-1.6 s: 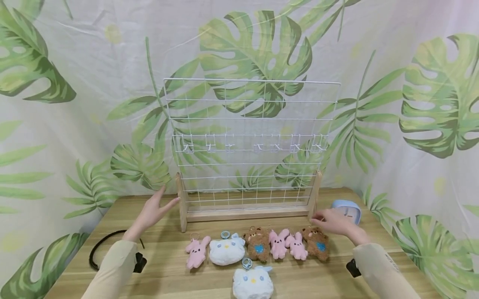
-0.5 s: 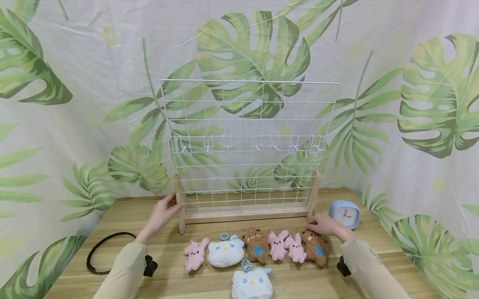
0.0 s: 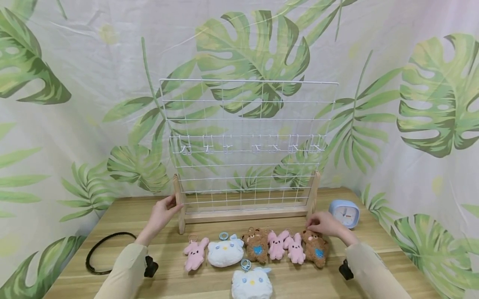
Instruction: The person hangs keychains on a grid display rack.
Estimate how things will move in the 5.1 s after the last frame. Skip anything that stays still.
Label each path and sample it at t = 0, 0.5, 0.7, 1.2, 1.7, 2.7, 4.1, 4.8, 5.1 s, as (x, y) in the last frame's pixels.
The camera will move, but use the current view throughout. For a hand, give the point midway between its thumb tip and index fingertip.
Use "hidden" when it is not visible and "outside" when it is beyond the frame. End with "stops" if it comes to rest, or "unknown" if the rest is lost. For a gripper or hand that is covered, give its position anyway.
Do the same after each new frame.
brown bear plush keychain: (315, 248) (317, 246) (317, 243) (314, 224) (320, 195) (322, 170) (324, 170) (318, 177) (313, 176)
right hand: (297, 227) (302, 221) (304, 219) (307, 208) (316, 179) (314, 150) (316, 152) (312, 159) (311, 159)

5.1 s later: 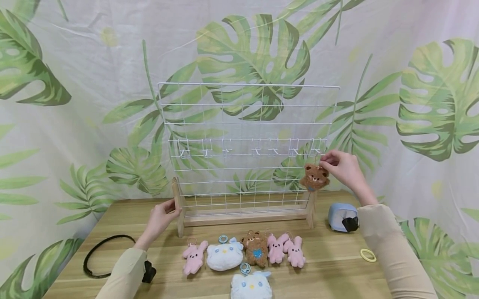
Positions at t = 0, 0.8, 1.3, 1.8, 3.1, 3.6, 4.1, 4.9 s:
pink bunny plush keychain: (295, 253) (295, 253) (295, 253) (295, 253) (300, 220) (296, 185) (295, 178) (291, 178)
right hand: (311, 162) (289, 213) (283, 232) (287, 232) (297, 194) (295, 157) (292, 151) (292, 177)

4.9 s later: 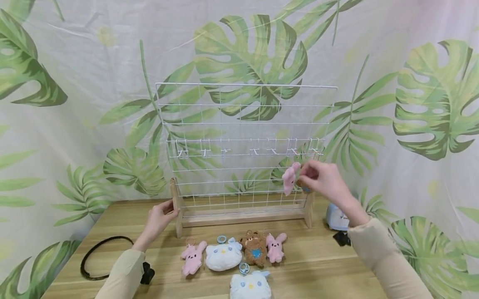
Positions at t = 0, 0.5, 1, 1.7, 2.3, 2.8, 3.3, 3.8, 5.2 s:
pink bunny plush keychain: (275, 248) (275, 248) (275, 249) (275, 249) (278, 249) (280, 223) (279, 200) (278, 179) (270, 181)
right hand: (290, 177) (267, 225) (259, 227) (263, 227) (270, 218) (275, 205) (275, 173) (272, 151) (253, 218)

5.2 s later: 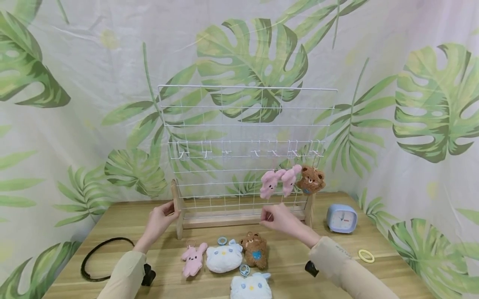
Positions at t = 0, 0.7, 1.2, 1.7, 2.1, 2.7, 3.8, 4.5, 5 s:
brown bear plush keychain: (255, 251) (255, 251) (256, 250) (256, 252) (256, 252) (264, 216) (260, 180) (254, 179) (254, 180)
right hand: (254, 219) (246, 230) (247, 229) (247, 228) (250, 222) (258, 198) (251, 152) (254, 156) (234, 216)

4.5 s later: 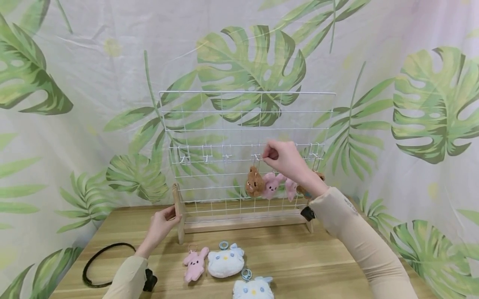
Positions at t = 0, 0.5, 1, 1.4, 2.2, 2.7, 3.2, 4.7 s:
white Hello Kitty plush keychain: (225, 262) (225, 262) (225, 262) (225, 262) (226, 263) (226, 263) (226, 263) (231, 215)
right hand: (254, 160) (235, 219) (221, 237) (220, 239) (218, 241) (220, 240) (221, 240) (223, 187)

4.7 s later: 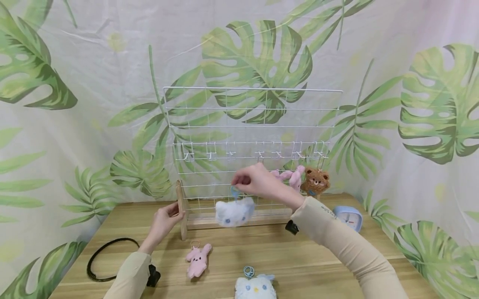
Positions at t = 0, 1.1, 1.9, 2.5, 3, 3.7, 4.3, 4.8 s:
white Hello Kitty plush keychain: (234, 213) (233, 180) (229, 178) stops
right hand: (227, 185) (224, 153) (227, 171) (205, 229) (195, 236) (192, 241) (193, 236) (199, 221)

